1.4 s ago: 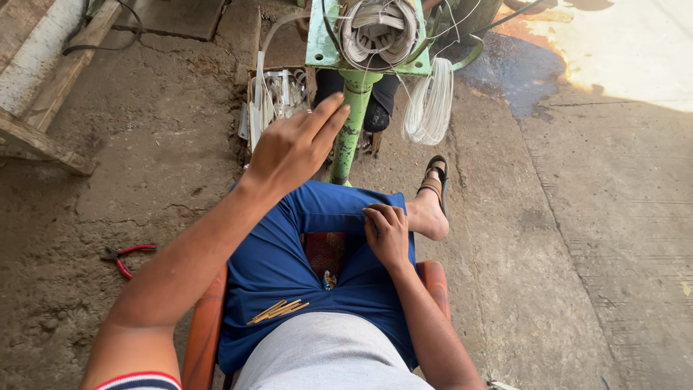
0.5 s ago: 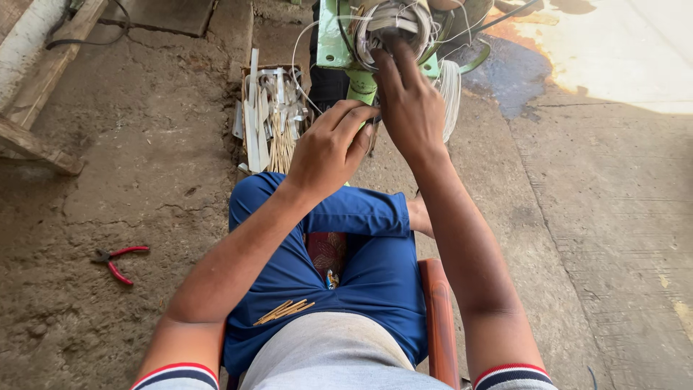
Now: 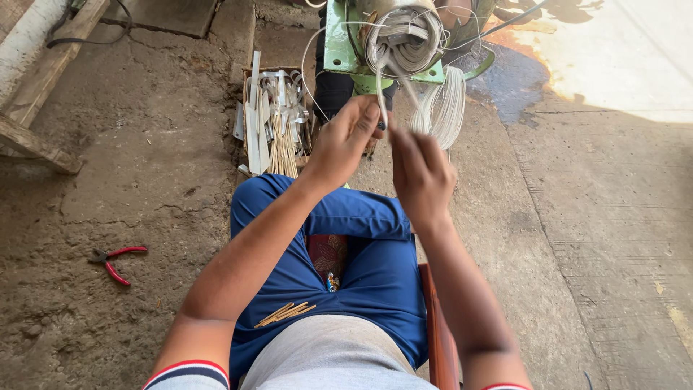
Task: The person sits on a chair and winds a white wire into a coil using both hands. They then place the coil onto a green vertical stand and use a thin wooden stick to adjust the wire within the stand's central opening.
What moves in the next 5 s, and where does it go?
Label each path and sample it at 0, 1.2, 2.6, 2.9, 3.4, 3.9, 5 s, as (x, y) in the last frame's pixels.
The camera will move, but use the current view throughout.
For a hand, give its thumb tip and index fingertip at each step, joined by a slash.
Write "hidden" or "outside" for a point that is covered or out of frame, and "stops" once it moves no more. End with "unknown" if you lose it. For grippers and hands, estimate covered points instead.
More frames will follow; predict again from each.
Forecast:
white wire coil: (394, 92) (396, 154) (397, 31) (399, 25) (397, 23) (393, 26) (392, 27)
left hand: (372, 111)/(382, 107) (385, 148)/(407, 147) (357, 90)/(370, 63) (371, 83)/(382, 56) (377, 89)/(391, 53) (369, 80)/(373, 49) (355, 78)/(364, 61)
right hand: (393, 140)/(393, 124) (387, 190)/(390, 197) (413, 59)/(417, 50) (413, 56)/(420, 56) (413, 47)/(421, 57) (413, 52)/(415, 58) (406, 64)/(413, 57)

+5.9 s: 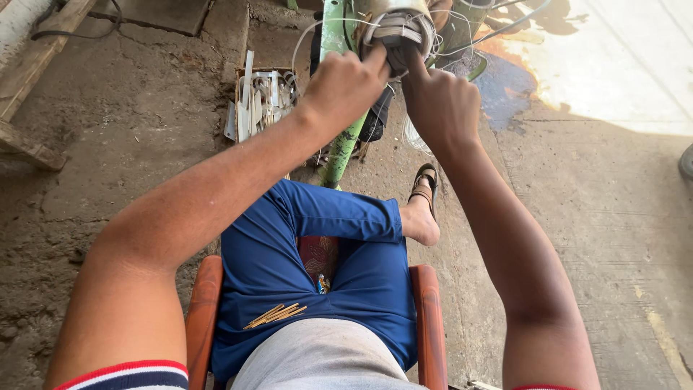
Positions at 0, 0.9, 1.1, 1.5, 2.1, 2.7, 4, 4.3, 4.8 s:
thin wooden stick: hidden hidden hidden hidden hidden hidden (283, 305) (301, 281) (336, 278)
left hand: (361, 75)/(365, 63) (360, 76)/(363, 72) (363, 70)/(365, 68) (364, 69)/(364, 67) (369, 62)/(360, 70) (334, 120)/(368, 86) (270, 314)/(261, 307) (266, 314)/(261, 304) (260, 304)/(251, 298)
right hand: (411, 72)/(411, 38) (403, 62)/(414, 68) (399, 62)/(411, 67) (392, 63)/(406, 63) (398, 60)/(405, 55) (396, 170)/(411, 143) (294, 305)/(297, 295) (313, 285)/(319, 283) (342, 270)/(346, 260)

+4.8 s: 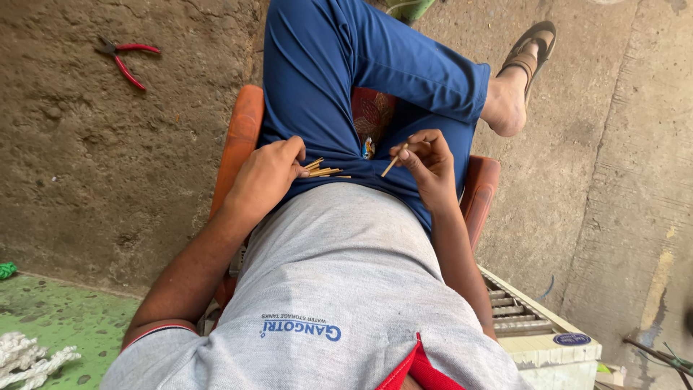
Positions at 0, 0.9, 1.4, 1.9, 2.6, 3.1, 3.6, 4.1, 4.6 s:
thin wooden stick: (394, 160) (418, 161) (413, 157) (400, 153) (396, 155) (440, 128) hidden hidden hidden
left hand: (307, 165)/(298, 157) (482, 116)/(488, 104) outside outside outside outside outside outside outside
right hand: (405, 153)/(411, 143) (428, 151)/(425, 146) (420, 148)/(419, 142) (414, 152)/(415, 151) (411, 155)/(412, 148) (454, 142)/(457, 138) outside outside outside

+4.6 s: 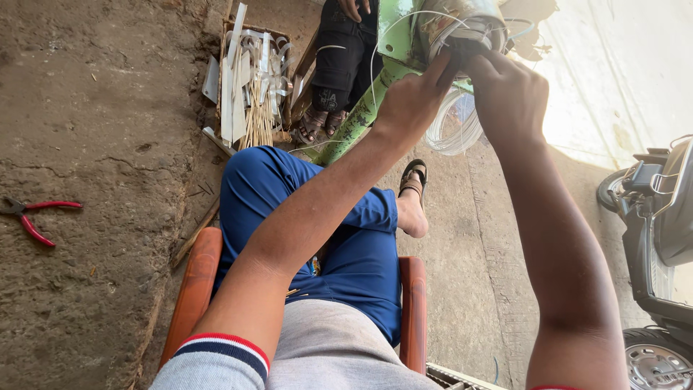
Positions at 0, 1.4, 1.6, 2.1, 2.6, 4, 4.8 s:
left hand: (423, 92)/(452, 51) (416, 99)/(456, 50) (412, 99)/(453, 55) (409, 104)/(449, 62) (409, 103)/(447, 59) (408, 109)/(441, 66) (407, 108)/(441, 65)
right hand: (482, 67)/(474, 72) (480, 65)/(472, 61) (478, 63)/(471, 61) (474, 61)/(521, 44) (469, 61)/(480, 53) (463, 63)/(482, 42) (466, 55)/(481, 41)

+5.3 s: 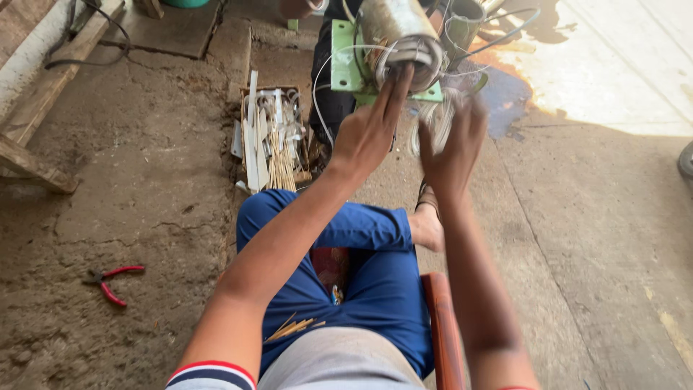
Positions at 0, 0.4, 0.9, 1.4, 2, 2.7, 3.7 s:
thin wooden stick: hidden (423, 138) (385, 214) (360, 264) (378, 205) (411, 97) hidden
left hand: (383, 119)/(403, 76) (404, 145)/(413, 116) (378, 105)/(387, 82) (372, 98)/(387, 75) (375, 101)/(384, 79) (365, 111)/(384, 83) (373, 110)/(384, 85)
right hand: (419, 125)/(446, 95) (415, 150)/(419, 142) (414, 205)/(412, 197) (371, 257)/(369, 252) (429, 207)/(435, 208) (419, 98)/(426, 97) (409, 89)/(415, 87)

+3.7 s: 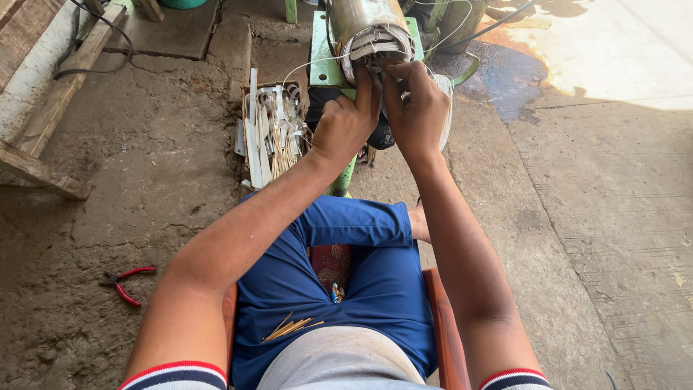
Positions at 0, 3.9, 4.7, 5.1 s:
left hand: (358, 100)/(366, 73) (376, 14)/(385, 14) (392, 21)/(403, 26) (395, 26)/(409, 28)
right hand: (388, 76)/(394, 73) (368, 79)/(375, 66) (373, 79)/(373, 65) (370, 76)/(372, 71)

